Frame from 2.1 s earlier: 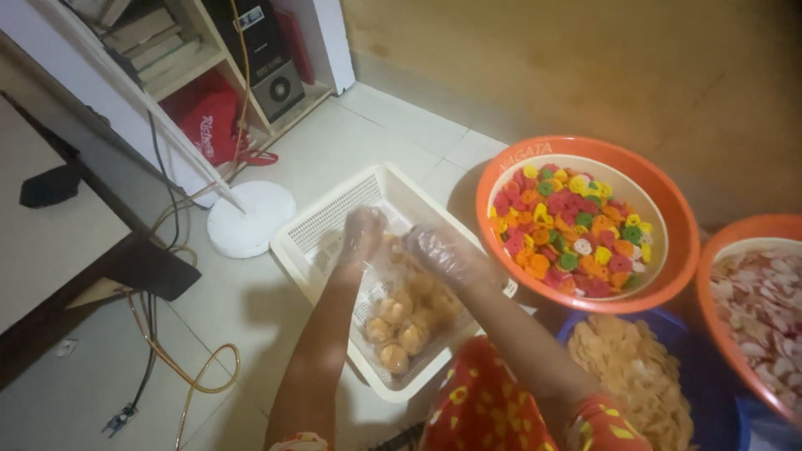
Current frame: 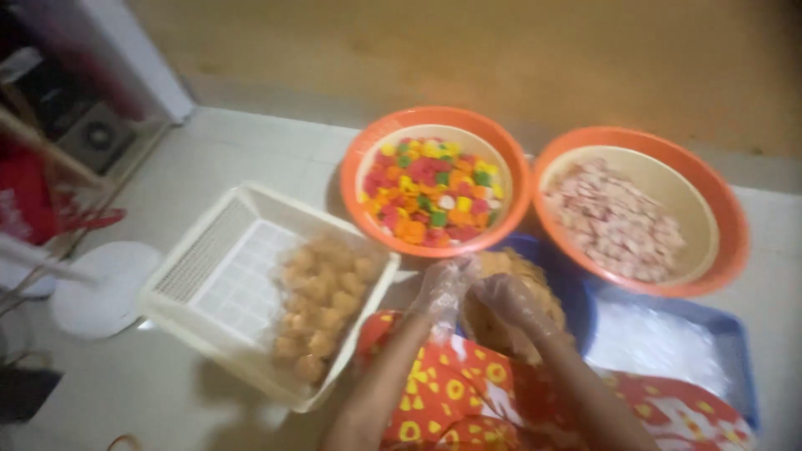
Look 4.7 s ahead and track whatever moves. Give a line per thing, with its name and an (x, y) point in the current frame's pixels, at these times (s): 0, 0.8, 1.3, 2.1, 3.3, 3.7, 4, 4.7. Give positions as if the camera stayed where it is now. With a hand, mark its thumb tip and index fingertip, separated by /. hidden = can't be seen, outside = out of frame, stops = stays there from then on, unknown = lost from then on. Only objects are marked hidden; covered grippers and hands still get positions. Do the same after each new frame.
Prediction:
small clear plastic bag: hidden (628, 309) (618, 294) (558, 295) (562, 303) (552, 289) (543, 282) (533, 276)
left hand: (463, 271)/(471, 262) (541, 319)/(536, 314) (530, 315)/(525, 302) (542, 302)/(536, 290) (537, 302)/(536, 292) (553, 287)/(547, 273) (526, 289)/(524, 277) (507, 257)/(503, 257)
right hand: (462, 242)/(459, 242) (640, 291)/(674, 288) (626, 294)/(631, 291) (603, 290)/(593, 272) (572, 308)/(571, 294) (564, 301)/(566, 293) (551, 293)/(555, 292) (542, 272)/(545, 265)

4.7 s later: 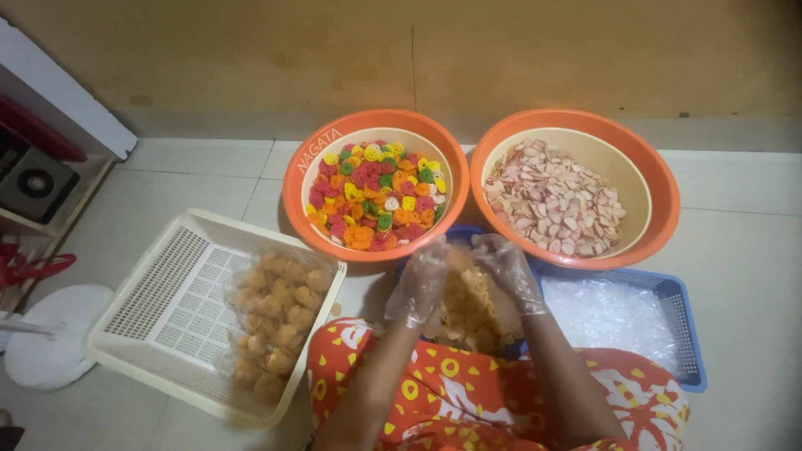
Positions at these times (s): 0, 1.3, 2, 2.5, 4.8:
left hand: (430, 246)/(428, 246) (426, 252)/(420, 257) (433, 258)/(430, 256) (451, 267)/(450, 254) (433, 261)/(433, 263)
right hand: (467, 255)/(472, 247) (479, 265)/(481, 254) (475, 248)/(477, 244) (474, 306)/(477, 310) (459, 303)/(474, 298)

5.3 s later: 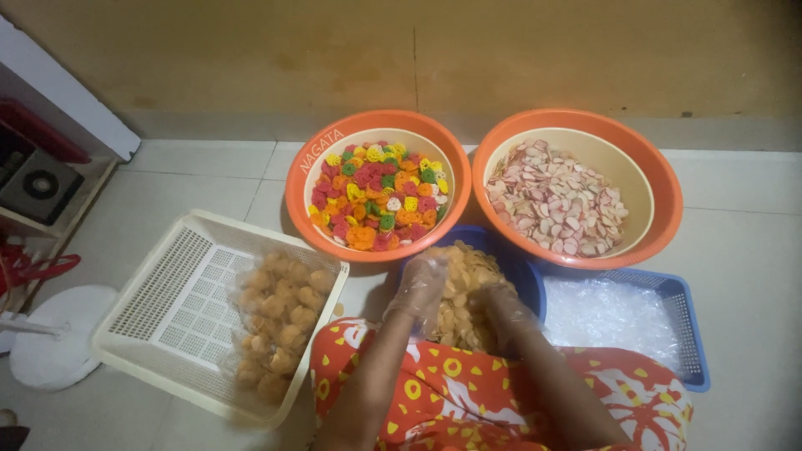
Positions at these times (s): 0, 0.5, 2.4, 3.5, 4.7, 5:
small clear plastic bag: (447, 264) (460, 263) (438, 272) (421, 280) (432, 289) (435, 290)
left hand: (451, 262)/(421, 263) (431, 250)/(429, 255) (407, 262)/(429, 272) (395, 266)/(413, 265) (418, 275)/(423, 271) (419, 285)/(418, 283)
right hand: (478, 299)/(486, 308) (476, 270)/(477, 258) (469, 263)/(480, 263) (458, 253)/(455, 251) (481, 292)/(491, 291) (488, 276)/(496, 284)

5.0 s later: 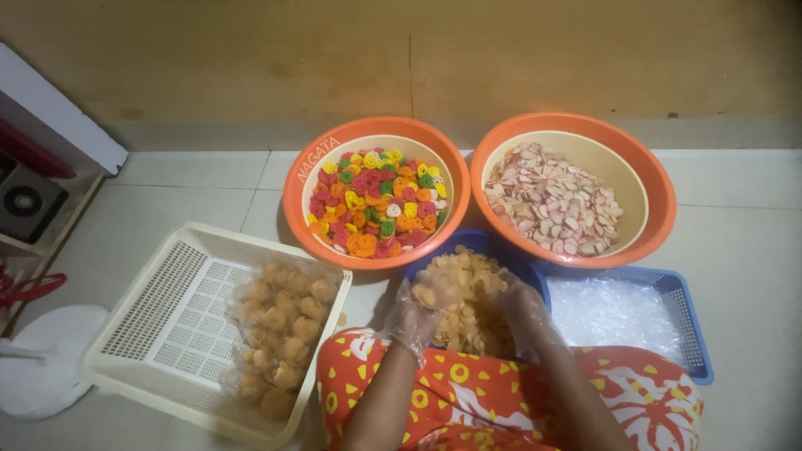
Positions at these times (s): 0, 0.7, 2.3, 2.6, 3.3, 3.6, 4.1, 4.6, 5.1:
left hand: (418, 284)/(417, 282) (418, 283)/(425, 291) (434, 281)/(425, 288) (425, 287)/(428, 277) (424, 275)/(430, 279) (417, 274)/(423, 275) (421, 276)/(422, 280) (427, 280)/(420, 287) (427, 273)/(425, 283)
right hand: (486, 273)/(494, 280) (453, 279)/(461, 273) (477, 322)/(481, 312) (488, 295)/(488, 295) (472, 262)/(478, 260) (474, 295)/(481, 288) (453, 318)/(477, 318) (467, 299)/(481, 302) (467, 293)/(477, 297)

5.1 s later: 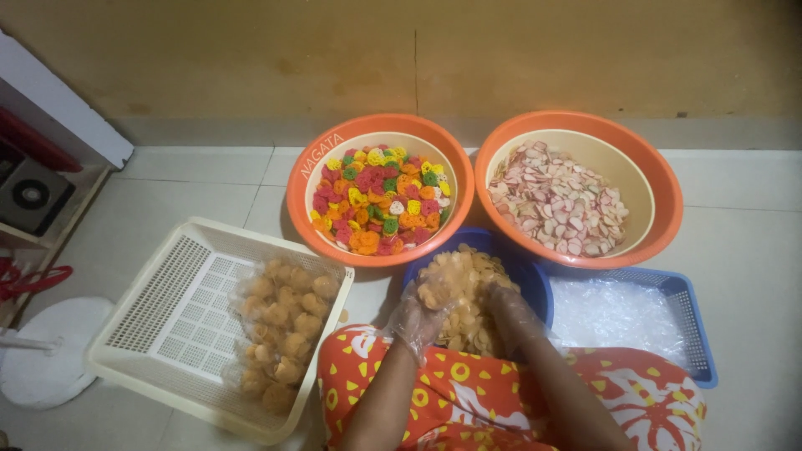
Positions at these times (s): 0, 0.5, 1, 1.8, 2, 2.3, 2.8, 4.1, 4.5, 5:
left hand: (429, 271)/(427, 281) (428, 272)/(433, 273) (427, 272)/(437, 274) (425, 268)/(430, 272) (429, 269)/(430, 268) (430, 272)/(429, 273) (434, 272)/(426, 271) (436, 270)/(429, 270) stops
right hand: (470, 292)/(480, 295) (479, 295)/(488, 287) (471, 258)/(483, 238) (453, 299)/(466, 299) (460, 327)/(472, 306) (472, 335)/(491, 314) (482, 302)/(486, 305) (472, 305)/(476, 305) (476, 331)/(486, 321) (476, 294)/(484, 303)

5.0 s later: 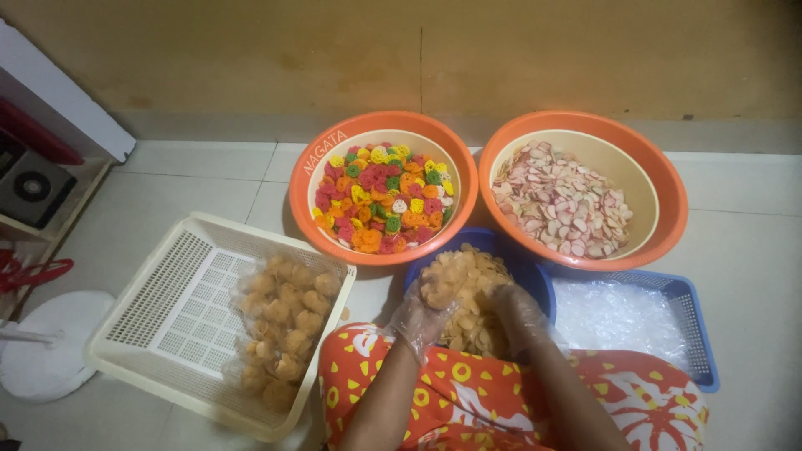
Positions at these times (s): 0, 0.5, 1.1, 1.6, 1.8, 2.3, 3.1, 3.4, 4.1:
left hand: (435, 275)/(436, 268) (430, 275)/(435, 273) (430, 269)/(427, 279) (433, 271)/(447, 260) (431, 266)/(430, 273) (428, 270)/(429, 275) (429, 268)/(425, 281) (433, 260)/(430, 276) (434, 259)/(430, 269)
right hand: (479, 295)/(486, 304) (482, 263)/(490, 258) (469, 257)/(463, 255) (481, 289)/(472, 280) (493, 279)/(480, 277) (476, 271)/(483, 276) (465, 254)/(469, 250) (460, 301)/(470, 302) (466, 297)/(476, 303)

